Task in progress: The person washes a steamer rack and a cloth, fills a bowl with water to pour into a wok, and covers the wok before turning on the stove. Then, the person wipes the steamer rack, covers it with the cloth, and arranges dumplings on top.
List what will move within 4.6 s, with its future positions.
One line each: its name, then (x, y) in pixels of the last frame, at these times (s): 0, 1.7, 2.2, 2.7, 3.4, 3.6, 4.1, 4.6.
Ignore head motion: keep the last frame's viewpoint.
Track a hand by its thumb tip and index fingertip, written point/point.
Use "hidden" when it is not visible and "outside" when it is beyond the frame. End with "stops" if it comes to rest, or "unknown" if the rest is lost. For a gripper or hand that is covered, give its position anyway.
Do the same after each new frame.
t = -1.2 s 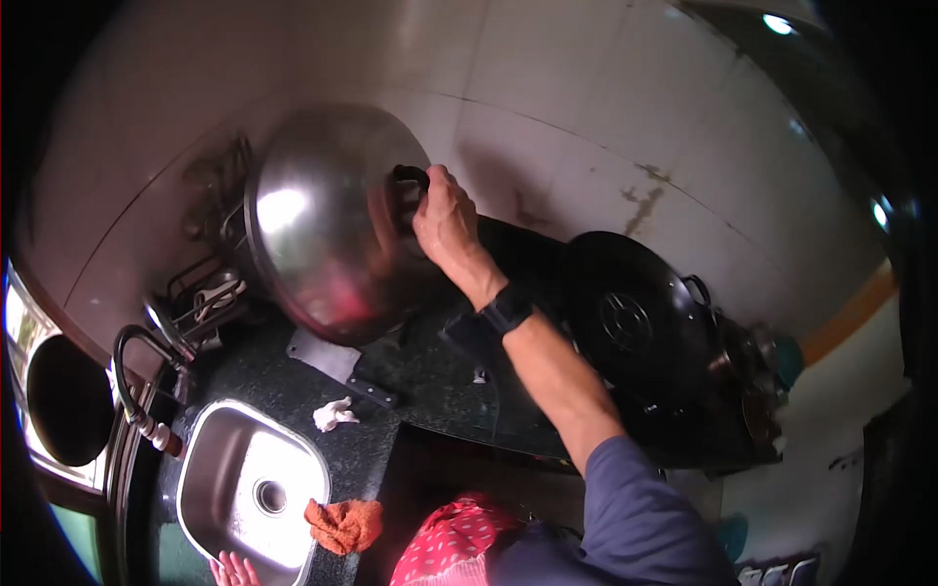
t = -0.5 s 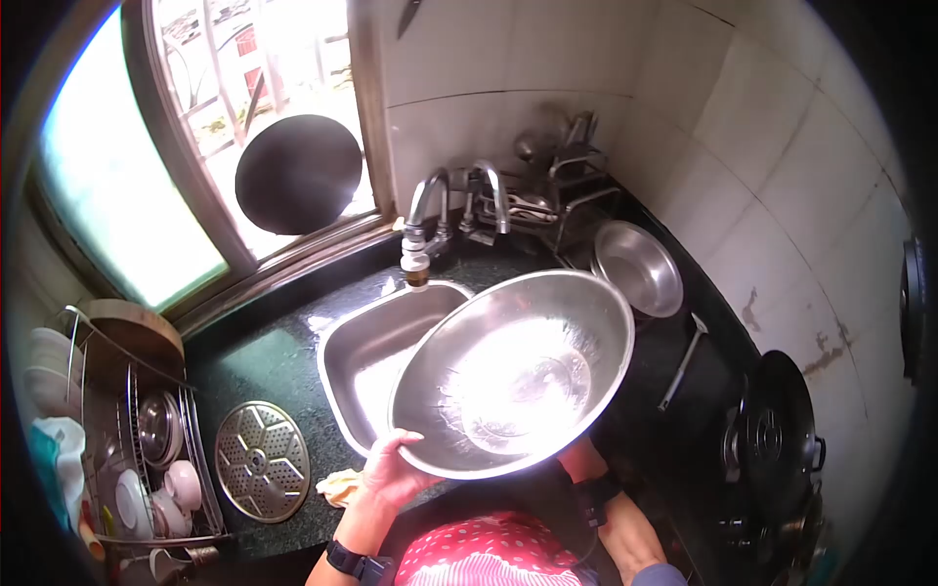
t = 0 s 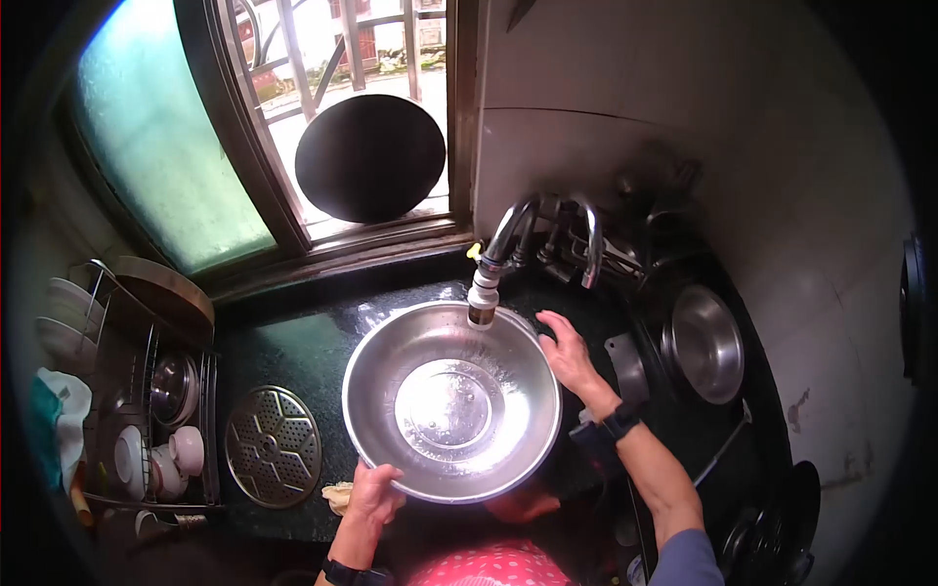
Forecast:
large steel wok lid: (451, 401) hidden (469, 430) (449, 392) (459, 397) (460, 397) (465, 399) (467, 392)

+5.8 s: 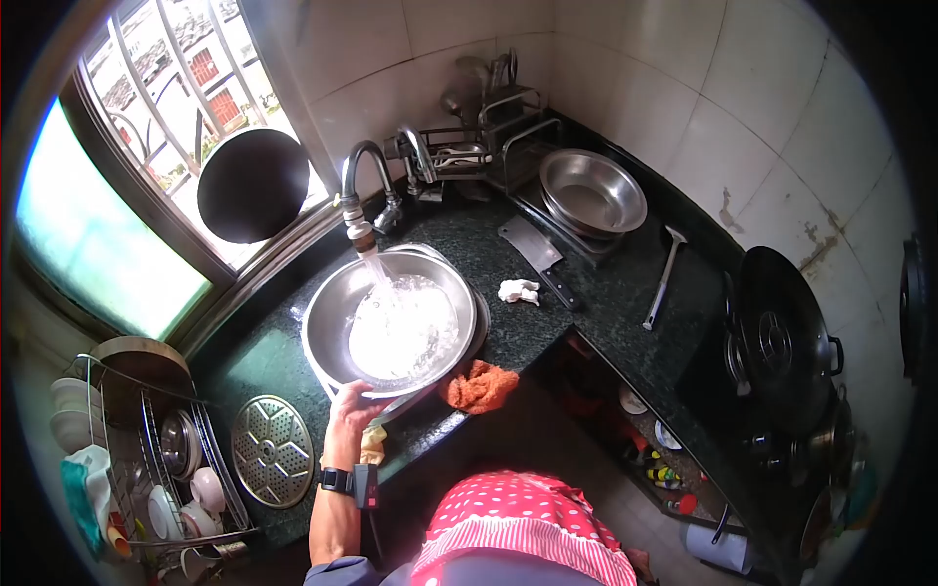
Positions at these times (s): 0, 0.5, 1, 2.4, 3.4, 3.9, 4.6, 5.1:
large steel wok lid: (390, 324) (390, 325) (388, 324) (381, 322) (385, 318) (381, 321) (393, 337) (523, 358)
faucet handle: (388, 215) (388, 215) (388, 215) (388, 215) (383, 209) (380, 208) (373, 200) hidden
left hand: (371, 390)/(375, 375) (371, 390)/(375, 374) (372, 387)/(376, 375) (362, 394)/(357, 380) (368, 382)/(364, 372) (369, 384)/(365, 374) (362, 426)/(366, 405) (422, 428)/(434, 412)
right hand: (616, 560)/(616, 557) (613, 559)/(614, 555) (633, 514)/(634, 506) (405, 223)/(382, 223) (390, 217)/(364, 227) (390, 216)/(362, 227) (466, 278)/(472, 270) (618, 432)/(613, 420)

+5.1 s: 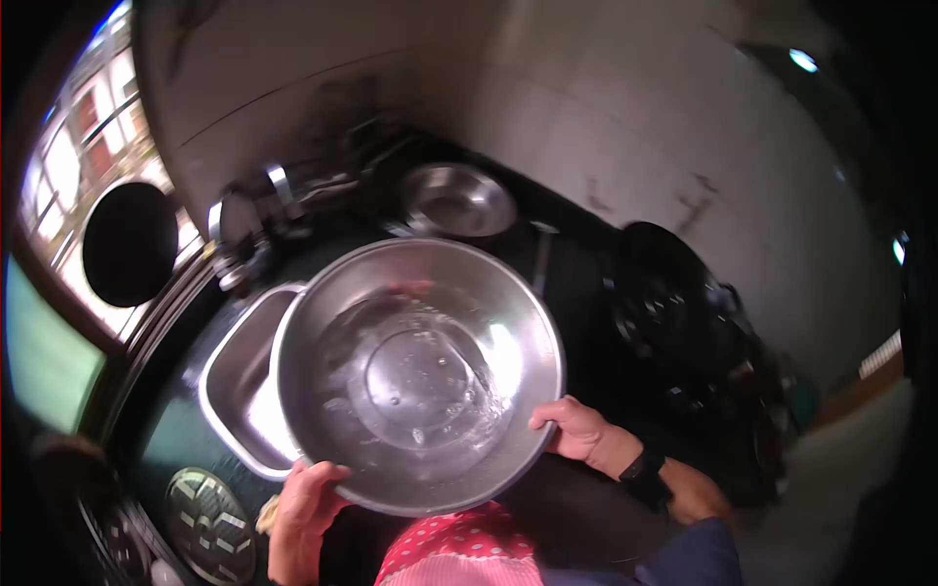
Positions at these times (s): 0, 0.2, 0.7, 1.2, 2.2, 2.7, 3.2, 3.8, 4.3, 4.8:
large steel wok lid: (418, 377) (544, 345) (732, 307) (751, 317) (766, 285) (752, 269) (644, 233) (308, 393) (266, 393) (251, 390)
left hand: (341, 470)/(348, 451) (442, 415)/(447, 399) (691, 332)/(671, 311) (724, 335)/(718, 333) (724, 333)/(716, 338) (628, 297)/(616, 288) (490, 326)/(493, 310) (296, 506)/(283, 482) (275, 477)/(256, 464) (262, 462)/(248, 452)
right hand: (532, 423)/(523, 413) (630, 420)/(630, 413) (764, 376)/(753, 360) (783, 370)/(775, 357) (796, 343)/(805, 331) (782, 338)/(795, 318) (697, 302)/(692, 290) (363, 324)/(370, 318) (254, 270)/(240, 251) (271, 279)/(249, 268)

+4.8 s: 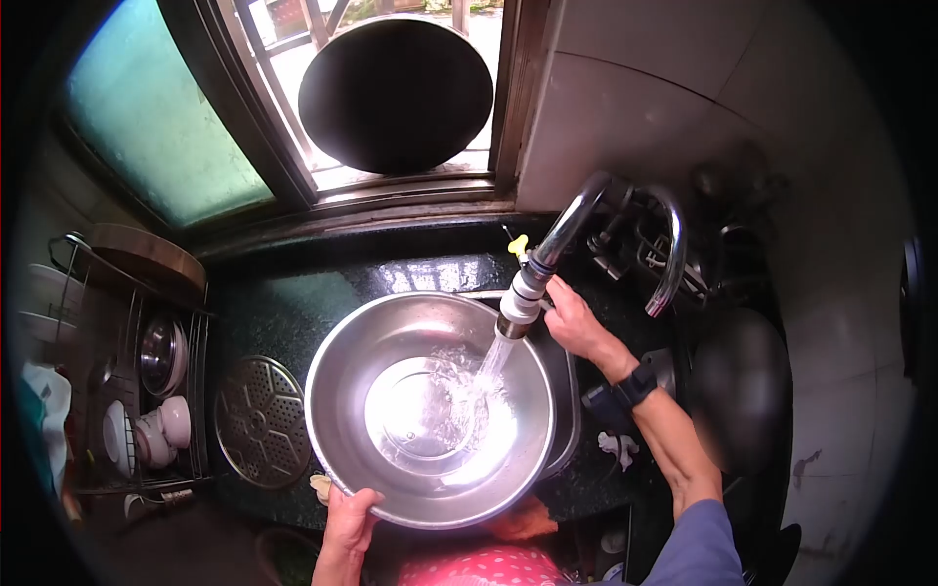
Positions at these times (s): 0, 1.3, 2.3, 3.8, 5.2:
large steel wok lid: (429, 410) (449, 421) (440, 417) outside outside
faucet handle: (551, 281) (556, 256) (549, 249) hidden hidden
left hand: (380, 497)/(372, 462) (400, 505)/(385, 464) (395, 497)/(382, 460) outside (635, 580)/(639, 566)
right hand: (551, 312)/(536, 271) (544, 279)/(533, 260) (538, 261)/(534, 247) outside unknown

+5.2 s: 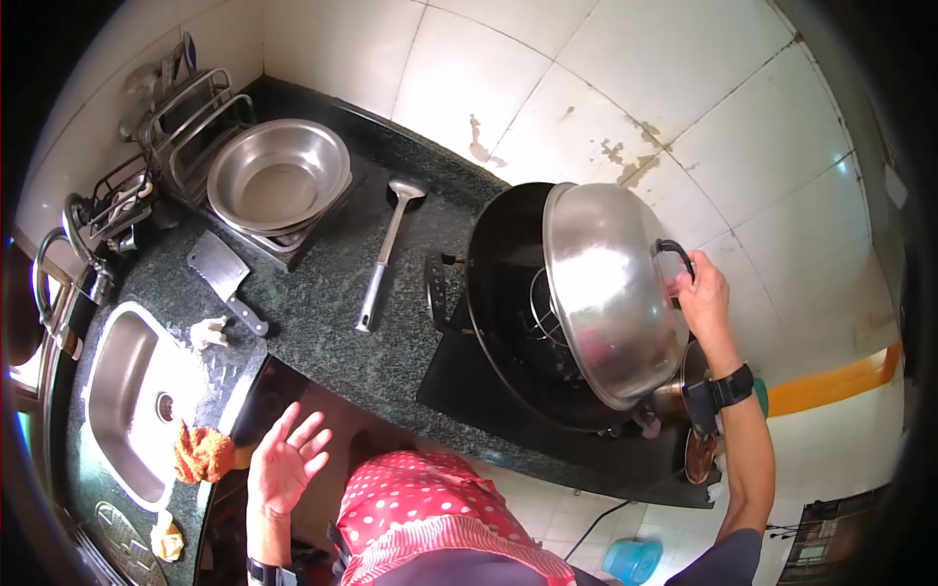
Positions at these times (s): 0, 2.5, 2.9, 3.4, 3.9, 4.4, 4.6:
large steel wok lid: (616, 293) (581, 298) stops
left hand: (279, 423)/(300, 403) outside/(347, 578) outside outside outside stops
right hand: (685, 276)/(685, 261) (575, 422)/(581, 409) (572, 424)/(581, 400) (569, 420)/(579, 397) stops

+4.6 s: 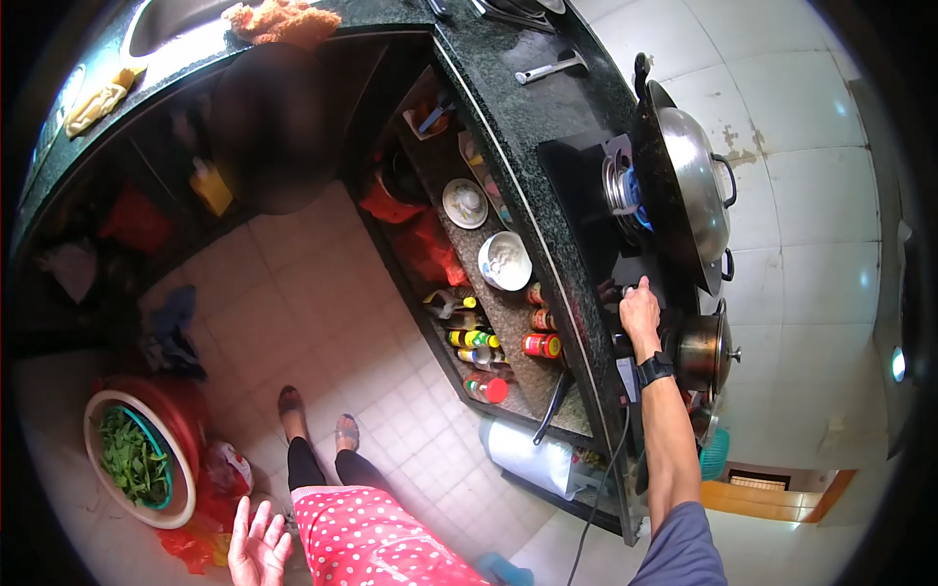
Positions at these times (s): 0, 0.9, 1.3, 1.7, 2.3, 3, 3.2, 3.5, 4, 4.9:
pale yellow cloth: (101, 100) (101, 100) (101, 100) (101, 100) (102, 97) (133, 38) (132, 34) (138, 31) hidden hidden
orange rag: (281, 22) (281, 22) (281, 22) (281, 22) (257, 18) (306, 16) stops
left hand: (237, 522)/(243, 499) (197, 515)/(205, 489) (86, 475)/(95, 437) unknown
right hand: (630, 290)/(645, 278) (540, 346)/(535, 328) (392, 245)/(386, 217) (282, 23)/outside (276, 29)/(266, 9) unknown

